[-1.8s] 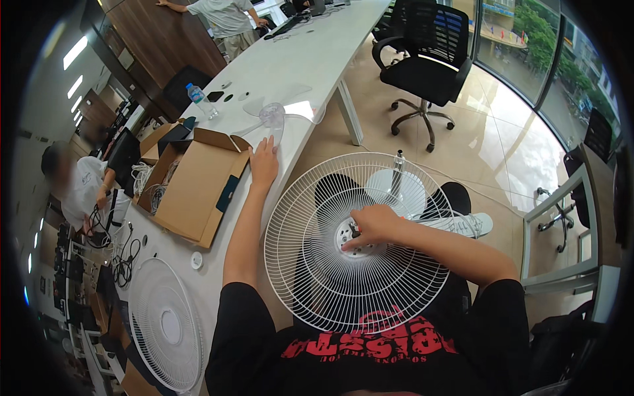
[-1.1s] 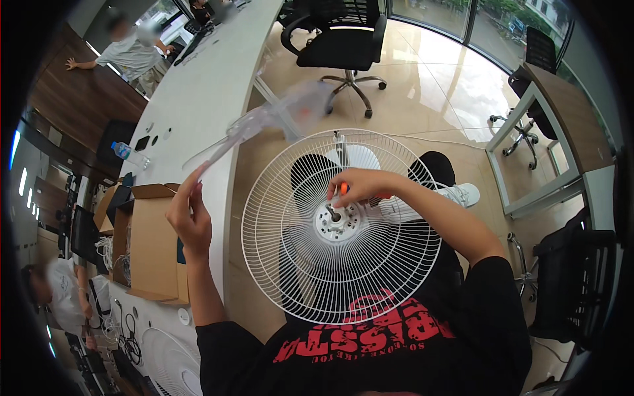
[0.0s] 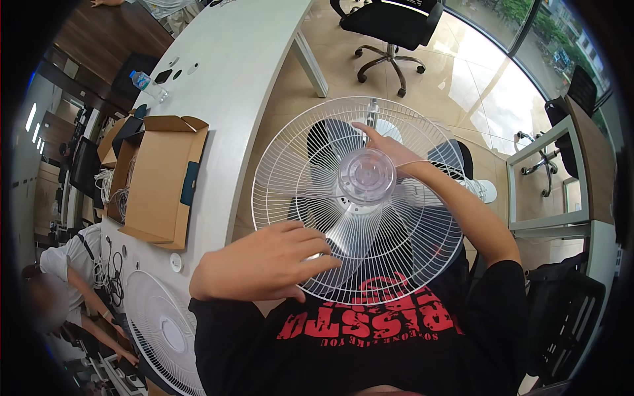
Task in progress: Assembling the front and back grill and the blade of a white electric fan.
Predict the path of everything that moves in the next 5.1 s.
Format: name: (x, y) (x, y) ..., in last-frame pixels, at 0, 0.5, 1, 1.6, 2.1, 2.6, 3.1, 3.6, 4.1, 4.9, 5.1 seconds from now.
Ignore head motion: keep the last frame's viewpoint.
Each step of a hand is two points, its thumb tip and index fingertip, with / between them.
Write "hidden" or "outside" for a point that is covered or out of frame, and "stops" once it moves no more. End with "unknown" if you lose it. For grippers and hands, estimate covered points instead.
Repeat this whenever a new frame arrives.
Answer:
clear plastic fan blade: (367, 175) (364, 180) (357, 179) (356, 178) (351, 176) (349, 175) (356, 176) (355, 190) (346, 187) (333, 199) (329, 206)
orange-handled screwdriver: hidden hidden hidden (391, 151) (406, 165) (413, 143) (408, 132) (385, 157) hidden hidden hidden
left hand: (304, 297)/(335, 263) (360, 219)/(371, 159) (351, 214)/(363, 155) (353, 210)/(356, 156) (345, 207)/(344, 169) (343, 209)/(342, 172) (356, 203)/(356, 169) (352, 209)/(359, 178) (348, 212)/(351, 162) (336, 228)/(329, 157) (334, 231)/(322, 166)
right hand: (360, 170)/(356, 129) (360, 167)/(350, 133) (356, 170)/(350, 145) (379, 164)/(366, 144) (399, 184)/(382, 174) (401, 154)/(392, 142) (389, 138)/(382, 131) (368, 182)/(363, 162) (360, 190)/(358, 172) (341, 198)/(340, 186) (336, 202)/(334, 192)

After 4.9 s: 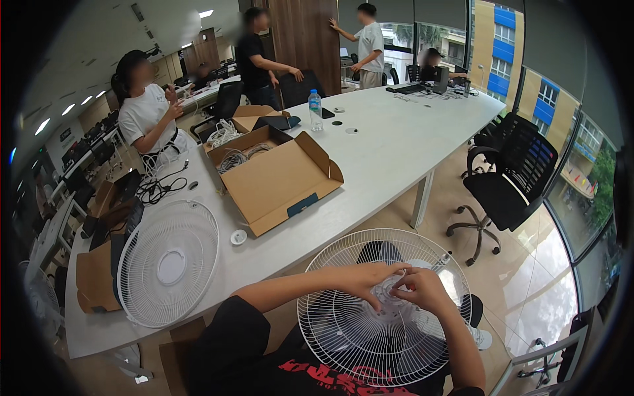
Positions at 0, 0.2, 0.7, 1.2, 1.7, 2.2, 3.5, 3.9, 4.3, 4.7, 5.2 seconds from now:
white blade cap nut: (238, 237) (238, 237) (238, 237) (241, 236) (245, 235) (382, 264) (389, 291) (391, 292) (393, 294) (396, 293) (397, 288)
orange-handled screwdriver: hidden hidden hidden (406, 288) (405, 289) (412, 282) (412, 292) (413, 294) (415, 295) (420, 293) (422, 291)
left hand: (375, 312)/(407, 266) (374, 313)/(400, 267) (359, 299)/(371, 264) (266, 242)/(259, 228) (247, 243)/(244, 231) (381, 267)/(383, 255) (381, 309)/(409, 257) (380, 310)/(406, 266) (380, 311)/(398, 281) (382, 309)/(402, 278) (382, 311)/(397, 277)
right hand: (393, 296)/(397, 289) (389, 296)/(392, 290) (386, 298)/(389, 290) (385, 295)/(389, 288) (385, 299)/(390, 292) (385, 293)/(394, 267) (390, 309)/(390, 285) (392, 309)/(393, 287) (391, 312)/(395, 288) (395, 309)/(398, 286) (398, 303)/(399, 279)

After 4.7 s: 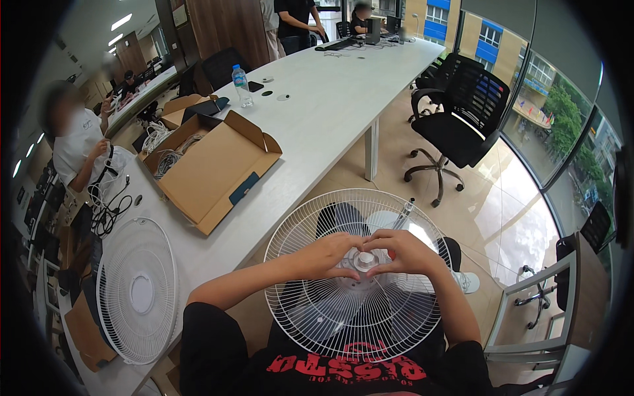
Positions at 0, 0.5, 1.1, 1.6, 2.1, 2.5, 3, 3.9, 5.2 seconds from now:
orange-handled screwdriver: (391, 254) (393, 252) (389, 252) (389, 251) (397, 243) (402, 241) (394, 248) hidden hidden
left hand: (355, 280)/(367, 243) (356, 282)/(362, 242) (358, 282)/(360, 231) (356, 284)/(362, 249) (356, 281)/(361, 250) (356, 282)/(360, 250) (356, 281)/(363, 247) (348, 281)/(355, 248) (349, 281)/(355, 249)
right hand: (369, 278)/(365, 252) (370, 271)/(365, 245) (365, 275)/(362, 245) (365, 276)/(364, 245) (374, 246)/(373, 239) (381, 237)/(378, 233) (366, 262)/(374, 244) (353, 262)/(363, 246) (354, 263)/(361, 245)

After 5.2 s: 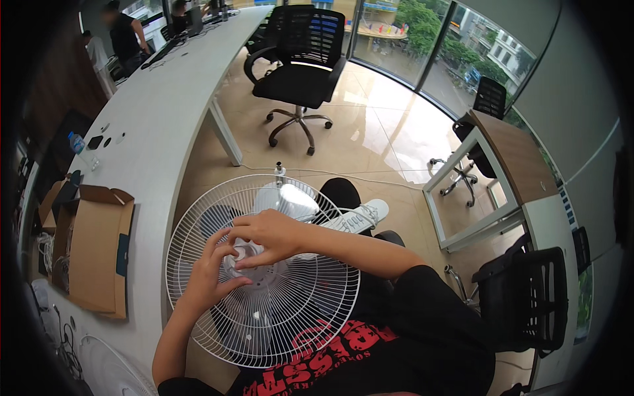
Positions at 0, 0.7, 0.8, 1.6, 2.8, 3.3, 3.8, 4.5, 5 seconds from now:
right hand: (240, 267)/(237, 245) (249, 263)/(248, 241) (250, 264)/(247, 241) (250, 260)/(249, 238) (253, 262)/(249, 240) (255, 260)/(249, 240) (255, 260)/(249, 242) (254, 259)/(244, 238) (247, 261)/(239, 243)

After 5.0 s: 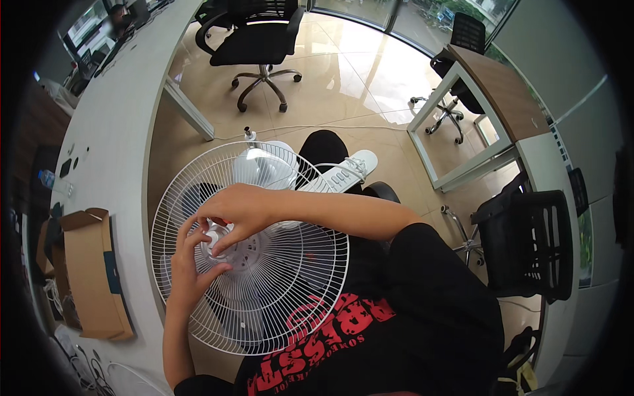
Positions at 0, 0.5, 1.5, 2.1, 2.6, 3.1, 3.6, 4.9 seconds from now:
clear plastic fan blade: (224, 246) (230, 225) (243, 208) stops
white blade cap nut: (216, 241) (228, 219) (241, 203) stops
orange-handled screwdriver: (236, 209) (241, 204) (261, 187) stops
left hand: (232, 270)/(206, 239) (236, 250)/(218, 214) (246, 232)/(233, 195) (248, 233)/(234, 195) unknown
right hand: (218, 249)/(207, 231) (230, 227)/(222, 209) (243, 212)/(241, 192) (246, 217)/(243, 193) (246, 214)/(240, 195) (244, 215)/(241, 196) (246, 215)/(240, 195) (253, 205)/(237, 188)

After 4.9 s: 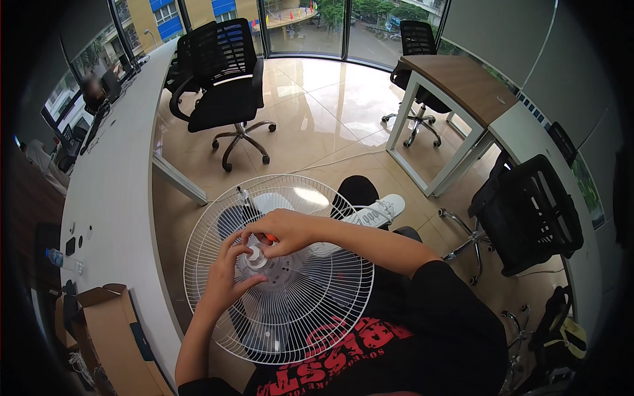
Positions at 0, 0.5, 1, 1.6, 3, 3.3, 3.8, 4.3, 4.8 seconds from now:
left hand: (266, 282)/(247, 251) (266, 282)/(246, 250) (267, 283)/(249, 243) (267, 283)/(245, 250) (266, 282)/(245, 245) (265, 282)/(245, 243) (266, 283)/(251, 245) (258, 271)/(250, 247) (256, 266)/(252, 247)
right hand: (266, 256)/(248, 244) (265, 255)/(245, 243) (264, 255)/(243, 240) (260, 268)/(238, 238) (260, 267)/(238, 237) (260, 267)/(238, 237) (259, 267)/(239, 238) (253, 258)/(236, 237) (249, 237)/(255, 233)

